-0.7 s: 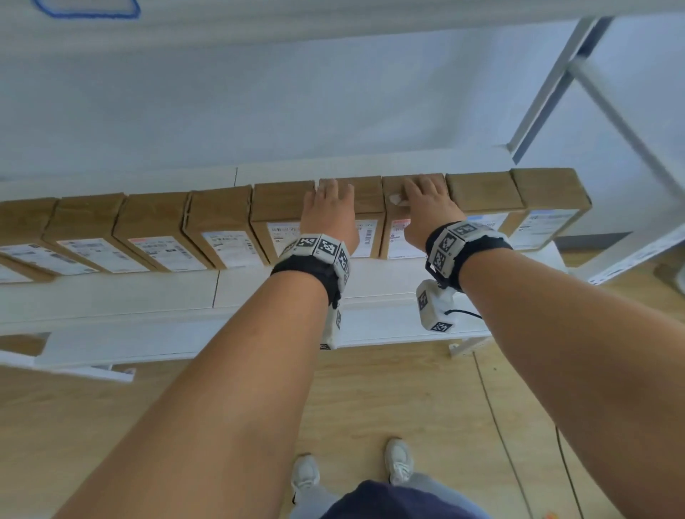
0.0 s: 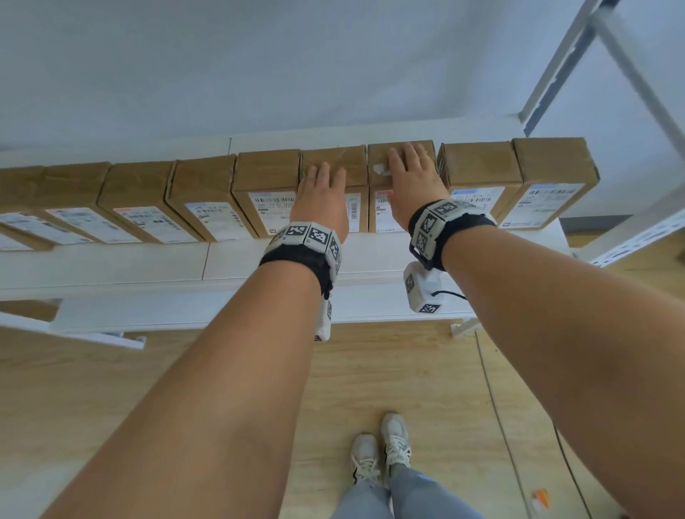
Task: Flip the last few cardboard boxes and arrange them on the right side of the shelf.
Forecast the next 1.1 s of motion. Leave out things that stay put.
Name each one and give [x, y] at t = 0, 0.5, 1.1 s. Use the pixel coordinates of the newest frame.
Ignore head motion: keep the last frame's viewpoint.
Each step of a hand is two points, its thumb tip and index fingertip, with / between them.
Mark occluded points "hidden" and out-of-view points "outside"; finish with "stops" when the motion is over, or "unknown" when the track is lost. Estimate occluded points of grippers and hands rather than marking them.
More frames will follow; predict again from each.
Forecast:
left hand: [330, 205]/[338, 161] [406, 189]/[414, 143] [463, 190]/[468, 156]
right hand: [400, 194]/[397, 143] [490, 192]/[490, 140] [546, 192]/[543, 146]

